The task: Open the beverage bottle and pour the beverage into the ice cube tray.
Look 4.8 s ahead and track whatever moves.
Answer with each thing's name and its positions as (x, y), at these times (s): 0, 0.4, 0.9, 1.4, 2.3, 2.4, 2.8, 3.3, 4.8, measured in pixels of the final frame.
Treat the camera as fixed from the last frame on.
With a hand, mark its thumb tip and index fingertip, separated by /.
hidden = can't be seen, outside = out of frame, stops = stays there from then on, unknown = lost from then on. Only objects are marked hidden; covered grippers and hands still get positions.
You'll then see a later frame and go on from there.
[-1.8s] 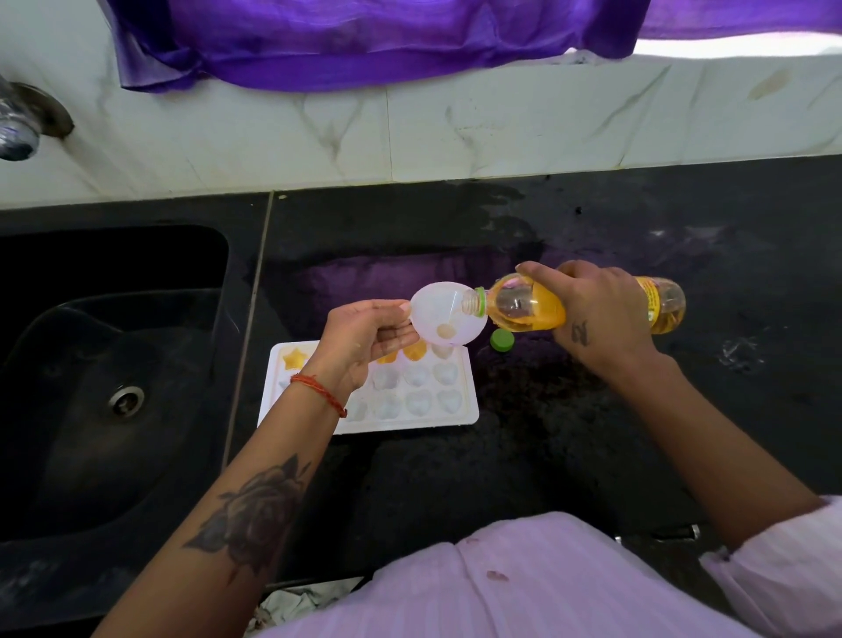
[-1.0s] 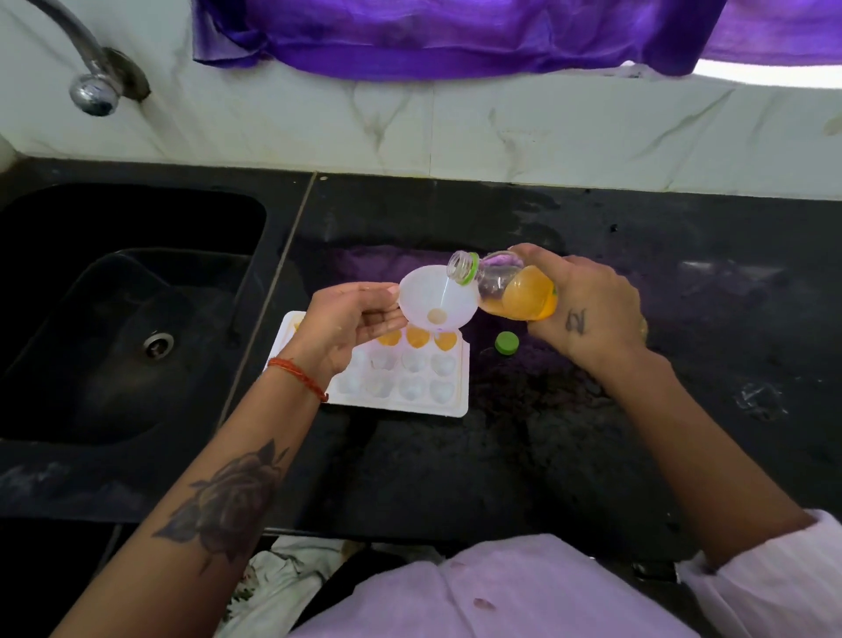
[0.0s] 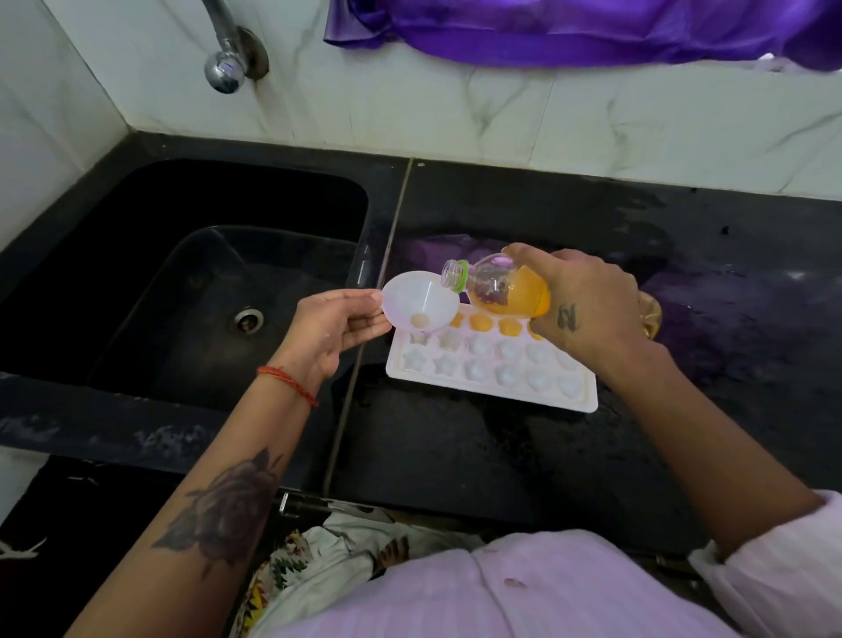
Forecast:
orange beverage bottle: (555, 295) (552, 294) (550, 289) (564, 294) (595, 304) (594, 305) (606, 310) (634, 324) (674, 333)
white plastic funnel: (420, 303) (418, 302) (418, 301) (438, 297) (452, 307) (452, 306) (472, 301) (487, 311) (521, 318)
left hand: (381, 301)/(382, 296) (380, 302)/(382, 297) (380, 301)/(383, 297) (396, 297)/(400, 292) (413, 305)/(418, 301) (414, 304)/(416, 299) (432, 299)/(434, 295) (449, 306)/(451, 301) (482, 311)/(486, 307)
right hand: (538, 306)/(509, 245) (532, 297)/(497, 240) (527, 292)/(494, 239) (546, 303)/(517, 241) (563, 307)/(536, 248) (560, 306)/(536, 248) (581, 312)/(557, 253) (593, 319)/(574, 261) (641, 329)/(614, 266)

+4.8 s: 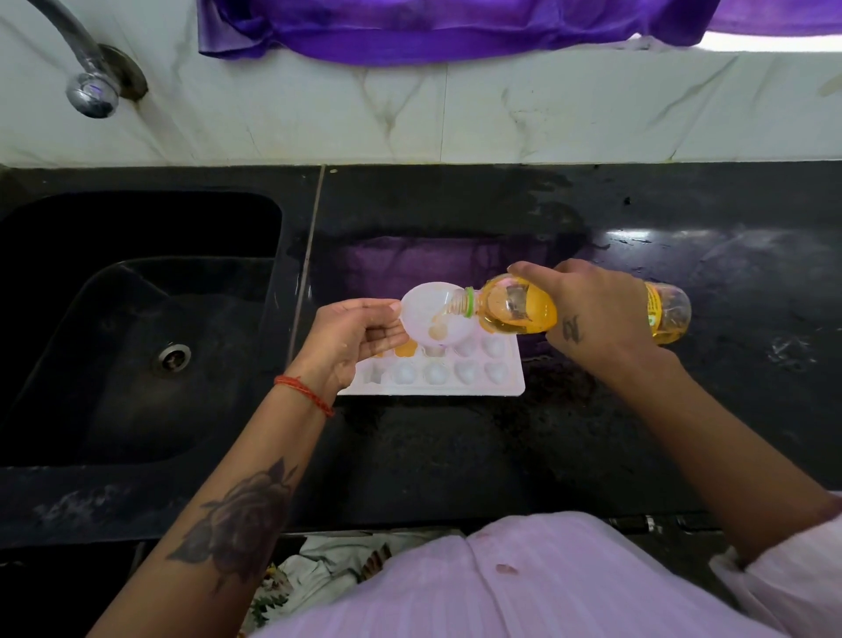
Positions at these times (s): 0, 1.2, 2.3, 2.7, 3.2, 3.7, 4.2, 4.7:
orange beverage bottle: (576, 308) (622, 320) (655, 329) (655, 327) (614, 317) (492, 318) (456, 327) (471, 316)
white plastic funnel: (437, 314) (471, 313) (503, 312) (501, 315) (489, 310) (371, 325) (327, 338) (331, 339)
left hand: (399, 313)/(401, 308) (432, 309)/(435, 306) (464, 306)/(467, 303) (461, 308)/(466, 305) (446, 307)/(451, 304) (328, 328)/(332, 323) (283, 345)/(287, 339) (288, 345)/(291, 338)
right hand: (548, 308)/(514, 251) (580, 318)/(560, 260) (613, 321)/(593, 266) (608, 325)/(588, 265) (576, 328)/(565, 263) (470, 336)/(439, 273) (436, 338)/(399, 281) (448, 315)/(399, 269)

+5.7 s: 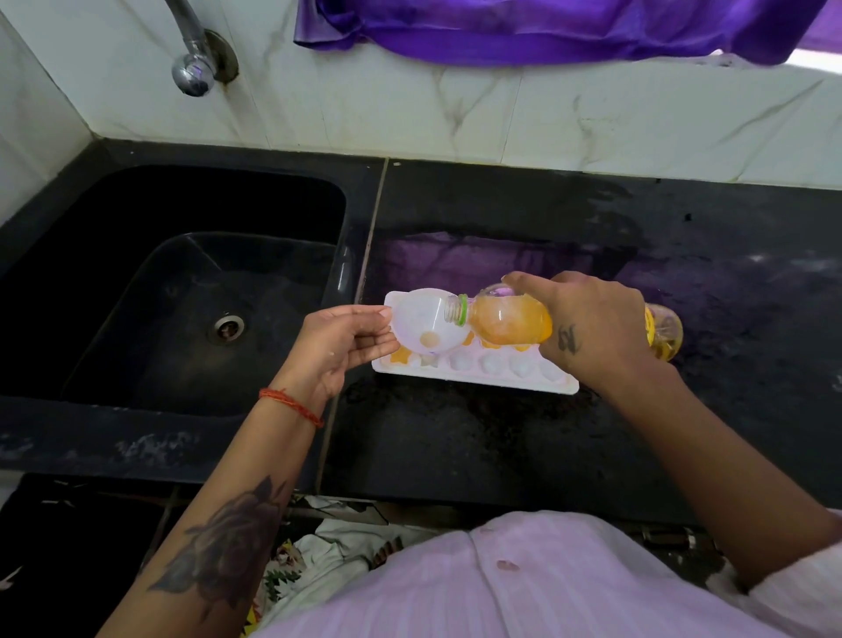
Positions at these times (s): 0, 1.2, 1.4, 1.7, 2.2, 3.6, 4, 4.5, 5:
orange beverage bottle: (568, 324) (603, 328) (612, 327) (614, 328) (612, 330) (665, 345) (666, 345) (666, 347) (698, 357)
white plastic funnel: (429, 321) (458, 322) (463, 326) (465, 327) (472, 321) (504, 328) (503, 331) (504, 329) (531, 331)
left hand: (390, 320)/(392, 316) (419, 320)/(420, 316) (424, 322)/(425, 318) (425, 324)/(427, 319) (431, 319)/(432, 315) (464, 323)/(466, 318) (463, 325)/(465, 319) (464, 322)/(467, 319) (490, 323)/(493, 320)
right hand: (544, 319)/(503, 268) (572, 321)/(537, 268) (573, 315)/(544, 264) (569, 319)/(542, 267) (576, 333)/(560, 273) (619, 333)/(596, 275) (621, 333)/(594, 276) (619, 334)/(596, 279) (649, 345)/(626, 286)

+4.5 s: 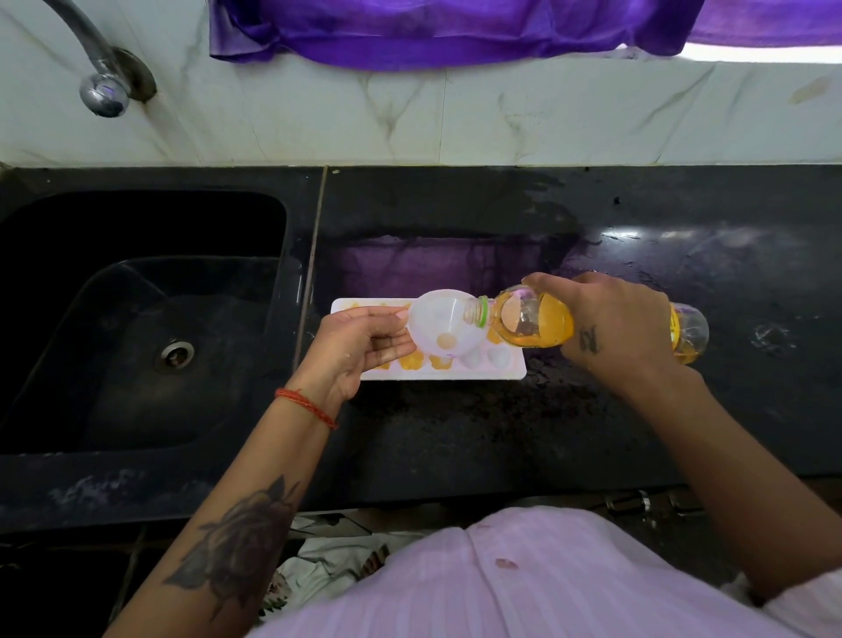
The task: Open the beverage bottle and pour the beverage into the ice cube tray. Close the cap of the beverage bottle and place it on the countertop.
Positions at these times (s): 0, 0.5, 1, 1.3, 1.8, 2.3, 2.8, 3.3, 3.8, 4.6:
orange beverage bottle: (593, 324) (623, 329) (626, 329) (619, 330) (654, 337) (662, 335) (617, 315) (556, 214) (498, 201) (496, 201)
white plastic funnel: (446, 324) (473, 322) (478, 325) (479, 322) (509, 321) (511, 325) (508, 318) (462, 253) (378, 225) (364, 239)
green bottle cap: hidden hidden hidden hidden (546, 307) (546, 307) (546, 307) (546, 307) (546, 307) (531, 219)
left hand: (407, 321)/(409, 318) (433, 319)/(435, 316) (438, 319)/(441, 316) (440, 316)/(443, 314) (468, 314)/(471, 311) (470, 318)/(473, 315) (466, 312)/(471, 308) (416, 262)/(420, 258) (350, 238)/(346, 233) (503, 219)/(462, 146)
right hand: (552, 316)/(525, 266) (580, 323)/(553, 270) (580, 323)/(555, 270) (578, 325)/(558, 271) (612, 330)/(588, 278) (614, 328)/(592, 274) (576, 322)/(576, 267) (527, 242)/(537, 167) (470, 218)/(505, 166) (539, 322)/(517, 299)

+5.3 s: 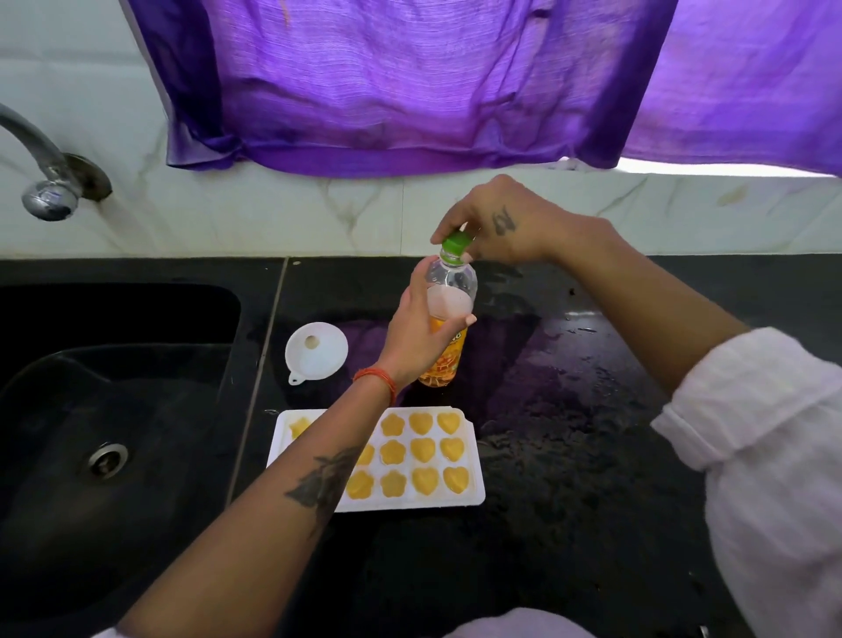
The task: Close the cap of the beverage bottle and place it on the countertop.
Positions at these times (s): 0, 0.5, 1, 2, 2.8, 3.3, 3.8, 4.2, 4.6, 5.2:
orange beverage bottle: (446, 320) (447, 320) (444, 317) (445, 319) (444, 319) (445, 320) (445, 319) (445, 315) (441, 254) (438, 223)
green bottle cap: (457, 243) (456, 254) (453, 240) (456, 245) (457, 246) (458, 247) (458, 249) (457, 250) (450, 182) (446, 162)
left hand: (471, 314)/(432, 254) (471, 314)/(434, 254) (468, 312)/(434, 253) (468, 315)/(434, 255) (473, 317)/(437, 253) (459, 327)/(438, 281) (452, 343)/(432, 287) (411, 389)/(401, 341) (411, 394)/(408, 329) (409, 400)/(410, 328)
right hand: (456, 248)/(434, 237) (428, 242)/(491, 250) (436, 243)/(451, 228) (435, 248)/(465, 237) (435, 231)/(449, 223) (438, 245)/(453, 230) (463, 261)/(480, 241) (416, 352)/(456, 311) (420, 289)/(452, 257) (420, 260)/(449, 237)

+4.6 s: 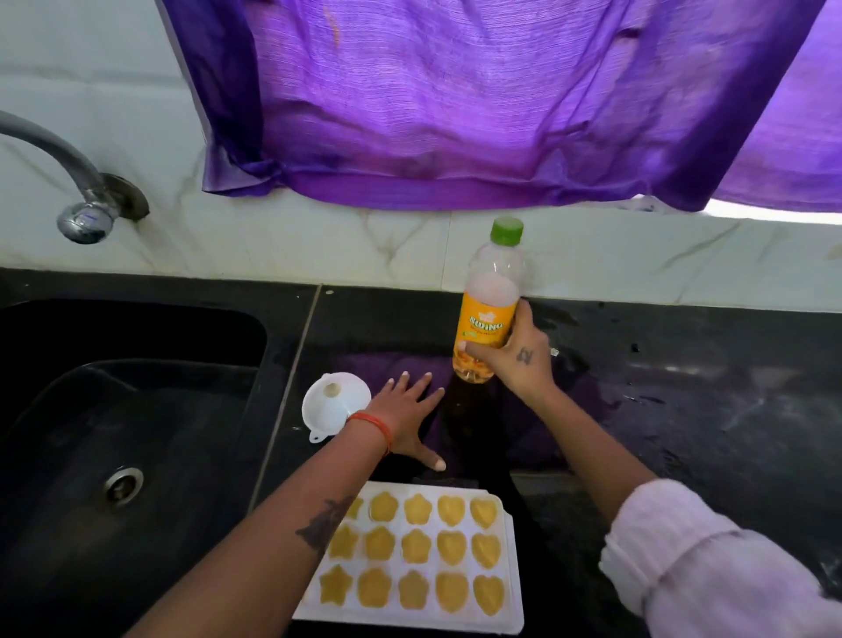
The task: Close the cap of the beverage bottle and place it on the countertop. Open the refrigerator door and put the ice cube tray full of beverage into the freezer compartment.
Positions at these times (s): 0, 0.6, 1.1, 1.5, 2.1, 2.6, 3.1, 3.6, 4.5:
orange beverage bottle: (488, 308) (485, 264) (484, 263) (484, 263) (484, 263) (484, 263) (484, 263) hidden hidden
white plastic funnel: (335, 405) (335, 405) (335, 405) (338, 403) (385, 316) (383, 313) (367, 316) (367, 316) hidden
green bottle cap: (507, 232) (501, 200) (501, 199) (501, 199) (501, 199) (501, 199) (501, 199) hidden hidden
left hand: (440, 464)/(442, 382) (437, 469)/(445, 380) (379, 336)/(370, 332) (349, 372)/(326, 390) (387, 298)/(377, 293) (385, 302)/(368, 283) (300, 459)/(289, 428) outside unknown
right hand: (461, 345)/(500, 309) (462, 303)/(496, 277) (470, 473)/(462, 457) (497, 511)/(477, 486) (493, 508)/(476, 484) (497, 513)/(477, 489) (449, 483)/(452, 453) outside unknown

